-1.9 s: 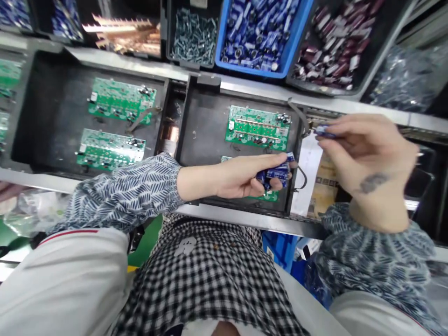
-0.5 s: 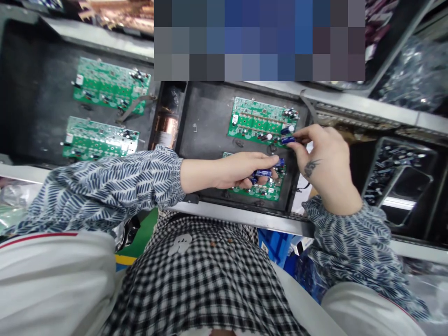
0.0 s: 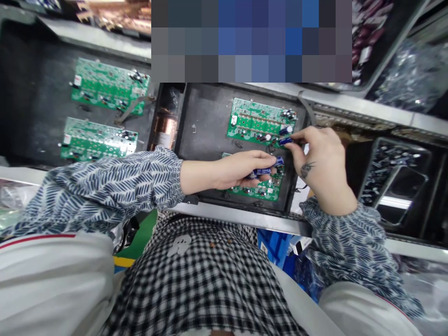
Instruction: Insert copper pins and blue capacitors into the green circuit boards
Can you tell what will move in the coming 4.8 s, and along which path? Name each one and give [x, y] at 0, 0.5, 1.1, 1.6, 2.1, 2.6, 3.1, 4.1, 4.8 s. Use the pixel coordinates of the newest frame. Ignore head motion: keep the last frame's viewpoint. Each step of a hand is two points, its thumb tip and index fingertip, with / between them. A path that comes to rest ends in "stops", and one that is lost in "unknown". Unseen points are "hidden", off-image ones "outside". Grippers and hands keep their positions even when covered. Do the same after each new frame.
handful of blue capacitors: [266, 170] [259, 176] [261, 177] [265, 173] [269, 174] [272, 176] [238, 235] [244, 235] [252, 230]
blue capacitor: hidden [289, 151] [295, 134] stops
blue capacitor: hidden hidden hidden [282, 164] [296, 142] [290, 142] [290, 150] stops
blue capacitor: hidden hidden hidden hidden hidden hidden [317, 186] [284, 183] [284, 183]
blue capacitor: hidden hidden hidden hidden hidden hidden hidden [264, 216] [272, 196]
left hand: [278, 158]/[276, 165] [275, 173]/[277, 165] [283, 158]/[285, 177] [282, 165]/[280, 169] [250, 180]/[258, 183] [269, 180]/[271, 177] [257, 236]/[278, 228] [260, 233]/[267, 231] [261, 240]/[268, 235]
right hand: [287, 142]/[284, 141] [288, 153]/[286, 149] [297, 132]/[290, 131] [294, 146]/[295, 127] [293, 142]/[299, 141] [290, 145]/[288, 147] [302, 208]/[303, 198] [266, 220]/[262, 212] [271, 202]/[270, 199]

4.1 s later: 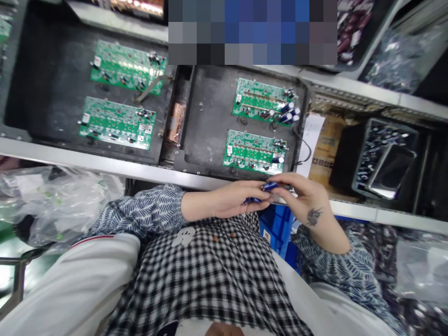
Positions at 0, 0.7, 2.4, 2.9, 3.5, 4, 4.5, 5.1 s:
blue capacitor: [270, 186] [276, 170] [302, 174] [302, 174] [302, 174] hidden hidden hidden
blue capacitor: hidden hidden [332, 177] [315, 176] [315, 176] [304, 165] hidden hidden
maroon capacitor: hidden hidden hidden hidden [348, 55] [313, 130] [261, 116] [262, 116]
maroon capacitor: hidden hidden hidden hidden hidden hidden [234, 154] [242, 148]
left hand: [268, 196]/[275, 191] [270, 201]/[276, 199] [345, 54]/[334, 52] [345, 44]/[336, 47] [361, 54]/[361, 63] [267, 145]/[268, 153] [237, 138]/[234, 155] [243, 147]/[237, 151]
right hand: [273, 184]/[269, 179] [276, 173]/[276, 171] [329, 180]/[326, 175] [314, 178]/[314, 175] [313, 181]/[310, 174] [293, 126]/[297, 117] [257, 110]/[253, 113] [244, 139]/[240, 125]

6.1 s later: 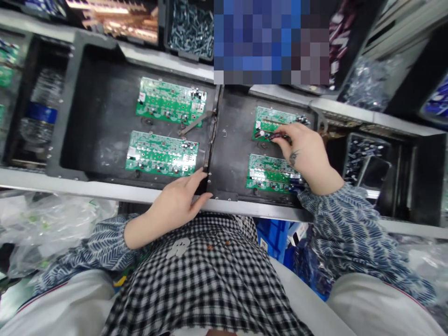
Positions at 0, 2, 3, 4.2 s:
black tray with two circuit boards: [139, 123] [237, 155] [252, 139] [252, 139]
small metal components: hidden hidden [294, 143] [283, 137]
left hand: [205, 192]/[206, 175] outside [301, 143]/[293, 140] [279, 138]/[280, 133]
right hand: [272, 138]/[269, 136] [285, 182]/[292, 167] [294, 145]/[285, 137] [290, 118]/[290, 125]

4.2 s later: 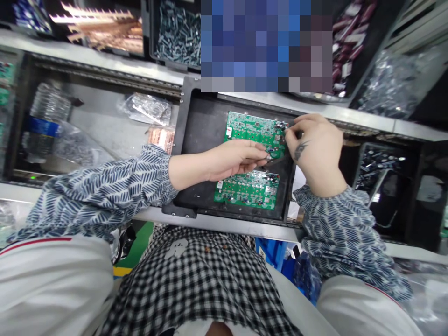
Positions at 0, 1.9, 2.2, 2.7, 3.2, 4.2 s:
small metal components: [269, 157] [278, 185] [277, 185] hidden hidden hidden
small black component: hidden hidden hidden [276, 179] [299, 129] [288, 131]
right hand: [285, 130]/[285, 137] [281, 185]/[285, 178] [281, 185]/[284, 177] [276, 185]/[278, 172] [298, 134]/[294, 133] [288, 135]/[287, 130]

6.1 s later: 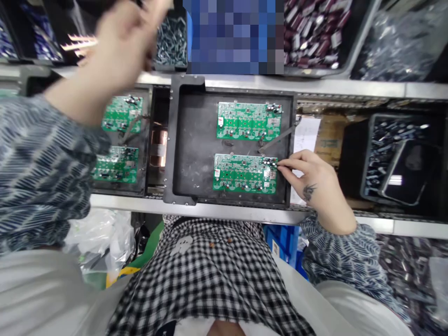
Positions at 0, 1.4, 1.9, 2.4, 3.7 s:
bunch of copper pin strips: [158, 14] [217, 83] [217, 85] [211, 87] [230, 145]
left hand: [160, 30]/[160, 49] [215, 91]/[216, 102] [213, 93]/[214, 102] [206, 96]/[211, 102] [218, 144]/[223, 146]
right hand: [279, 166]/[274, 167] [245, 115]/[241, 122] [245, 117]/[243, 121] [239, 119]/[241, 123] [249, 176]/[240, 172]

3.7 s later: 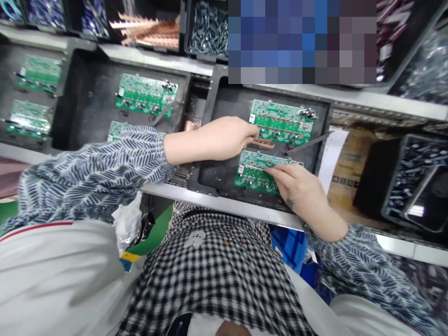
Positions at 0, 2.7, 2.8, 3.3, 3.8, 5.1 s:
handful of blue capacitors: hidden outside [299, 55] [281, 165] [286, 163] [280, 160]
blue capacitor: hidden hidden [327, 42] [354, 124] [309, 128] [305, 128]
blue capacitor: hidden hidden hidden hidden [289, 149] [307, 139]
left hand: [249, 139]/[251, 143] [306, 5]/outside [316, 46]/[319, 47] [299, 157]/[307, 162] [310, 157]/[296, 167] [303, 164]/[300, 166]
right hand: [274, 176]/[263, 172] [336, 166]/[348, 153] [337, 160]/[366, 137] [327, 131]/[341, 119] [309, 127]/[299, 128] [305, 141]/[307, 140]

